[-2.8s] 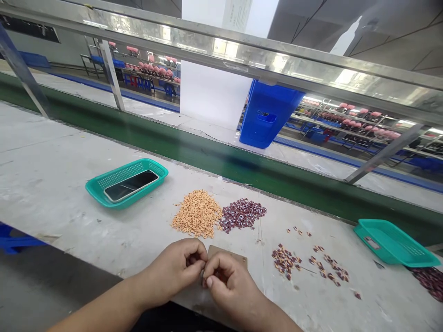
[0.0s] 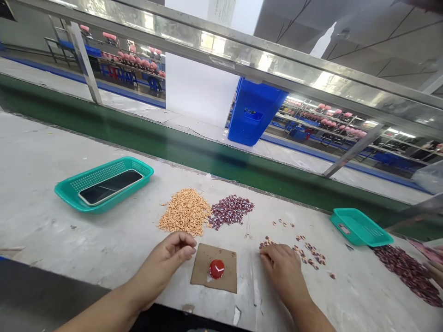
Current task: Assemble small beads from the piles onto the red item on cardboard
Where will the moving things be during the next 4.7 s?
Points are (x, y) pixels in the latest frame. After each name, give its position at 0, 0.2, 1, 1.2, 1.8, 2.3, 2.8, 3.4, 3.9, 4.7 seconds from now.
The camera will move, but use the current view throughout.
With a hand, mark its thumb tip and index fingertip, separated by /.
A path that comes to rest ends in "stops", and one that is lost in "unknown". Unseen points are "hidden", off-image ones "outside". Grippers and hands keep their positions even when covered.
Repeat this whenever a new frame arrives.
small orange bead: hidden hidden hidden hidden (201, 254) hidden hidden hidden hidden (208, 281)
small purple bead: hidden hidden (226, 227) (225, 238) (225, 243) (226, 248) (232, 262) (219, 281) (219, 276) (219, 269)
left hand: (195, 247)/(195, 247) (185, 234)/(187, 235) (183, 235)/(183, 242) (183, 233)/(183, 241) (202, 269)/(198, 274) (188, 253)/(191, 260) (153, 281)/(155, 286) (167, 283)/(168, 292) (200, 289)/(207, 302) (211, 287)/(204, 288)
right hand: (261, 253)/(257, 256) (248, 236)/(243, 239) (231, 230)/(223, 230) (229, 238)/(222, 240) (205, 278)/(202, 278) (227, 254)/(224, 254) (235, 262)/(233, 266) (220, 283)/(217, 285) (205, 312)/(206, 310) (225, 271)/(217, 276)

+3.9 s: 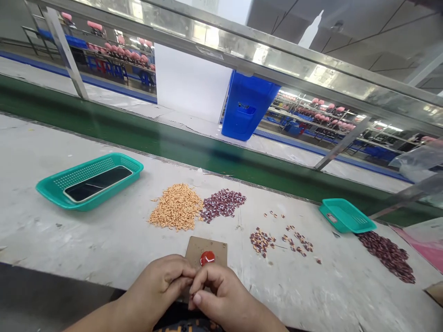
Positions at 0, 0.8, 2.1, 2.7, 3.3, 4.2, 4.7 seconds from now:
small orange bead: hidden (197, 272) (196, 272) (199, 282) hidden hidden hidden
small purple bead: (208, 267) (209, 261) (200, 274) (200, 285) hidden hidden hidden
small purple bead: hidden hidden hidden hidden hidden (227, 226) (207, 253)
left hand: (190, 280)/(196, 293) (200, 278)/(194, 280) (198, 275)/(192, 281) (196, 286)/(194, 292) (165, 231)/(170, 214) (164, 236)/(165, 245) (193, 240)/(190, 245)
right hand: (194, 302)/(195, 299) (215, 262)/(208, 268) (202, 273)/(201, 280) (198, 283)/(202, 288) (253, 233)/(249, 234) (228, 223)/(229, 228) (205, 250)/(209, 254)

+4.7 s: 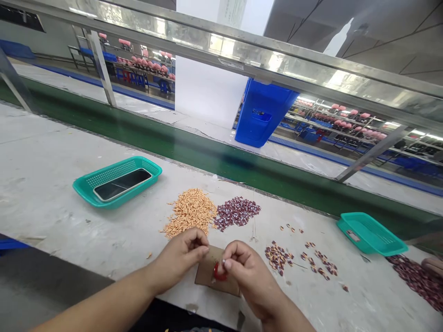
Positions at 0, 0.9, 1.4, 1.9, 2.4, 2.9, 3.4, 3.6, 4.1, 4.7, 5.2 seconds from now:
small orange bead: (209, 247) (206, 268) (208, 271) (209, 274) (211, 266) (212, 275) hidden hidden hidden hidden hidden
small purple bead: (224, 263) (234, 268) (223, 269) (213, 272) (213, 269) (214, 275) hidden hidden hidden hidden hidden
left hand: (209, 247)/(206, 252) (208, 270)/(206, 267) (212, 274)/(210, 267) (214, 274)/(211, 268) (212, 270)/(209, 269) (214, 275)/(211, 279) (177, 233)/(179, 233) (159, 225)/(162, 224) (147, 254)/(149, 258) (139, 256)/(155, 259) (148, 253)/(147, 266)
right hand: (222, 259)/(225, 264) (234, 270)/(232, 274) (225, 271)/(223, 277) (215, 269)/(215, 274) (216, 270)/(214, 275) (214, 275)/(215, 283) (266, 252)/(260, 252) (234, 236)/(230, 237) (225, 229)/(223, 234) stops

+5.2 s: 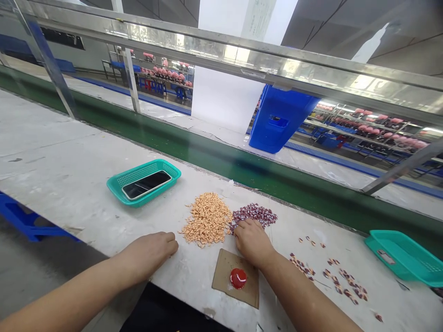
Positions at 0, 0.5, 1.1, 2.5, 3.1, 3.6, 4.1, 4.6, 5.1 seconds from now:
small purple bead: hidden hidden (239, 298) (229, 283) (232, 290) hidden hidden hidden hidden
left hand: (168, 252)/(167, 264) (220, 256)/(225, 261) (226, 289)/(226, 295) (232, 284)/(228, 287) (228, 291)/(231, 292) (199, 235)/(202, 237) (202, 243)/(202, 253) (218, 269)/(216, 271) (223, 311)/(222, 303)
right hand: (239, 235)/(237, 240) (217, 270)/(217, 271) (237, 298)/(237, 298) (233, 284)/(232, 291) (237, 287)/(237, 295) (263, 249)/(257, 250) (246, 238)/(243, 242) (221, 287)/(229, 286) (239, 298)/(242, 301)

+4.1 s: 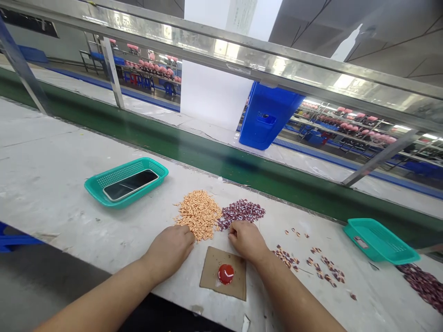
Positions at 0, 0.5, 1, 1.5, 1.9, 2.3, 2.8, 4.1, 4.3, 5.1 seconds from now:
small orange bead: hidden hidden (212, 298) (214, 281) (215, 279) (216, 279) hidden hidden hidden hidden
small purple bead: hidden hidden (227, 287) (222, 278) (218, 279) (218, 280) (231, 280) hidden hidden hidden
small purple bead: hidden hidden hidden hidden hidden hidden hidden (235, 233) (232, 252) (232, 268)
left hand: (191, 242)/(191, 252) (206, 267)/(204, 269) (211, 308)/(210, 300) (218, 289)/(212, 283) (222, 283)/(212, 283) (221, 282)/(212, 284) (220, 288)/(218, 277) (188, 242)/(189, 252) (206, 253)/(206, 259) (222, 273)/(217, 276)
right hand: (235, 235)/(232, 238) (208, 284)/(216, 283) (227, 293)/(229, 296) (226, 277)/(227, 285) (221, 278)/(224, 286) (219, 280)/(223, 288) (238, 277)/(240, 286) (239, 235)/(234, 238) (231, 248)/(229, 251) (238, 271)/(232, 275)

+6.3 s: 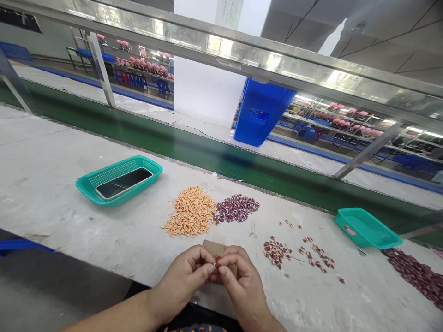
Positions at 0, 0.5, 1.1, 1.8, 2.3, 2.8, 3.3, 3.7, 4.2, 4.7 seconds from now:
small purple bead: hidden hidden hidden hidden (223, 239) (216, 258) (214, 271) (227, 261) (221, 266) (214, 268)
left hand: (219, 267)/(213, 271) (219, 272)/(213, 276) (191, 232)/(194, 235) (170, 235)/(174, 241) (181, 237)/(182, 246) (210, 261)/(207, 266) (214, 274)/(207, 273) (211, 265)/(205, 268) (216, 270)/(211, 273) (216, 270)/(211, 274)
right hand: (220, 266)/(218, 272) (219, 270)/(216, 278) (258, 238)/(252, 235) (235, 224)/(231, 228) (224, 240)/(221, 241) (219, 258)/(219, 260) (219, 274)/(216, 268) (230, 261)/(227, 266) (221, 266)/(221, 271) (215, 267)/(217, 273)

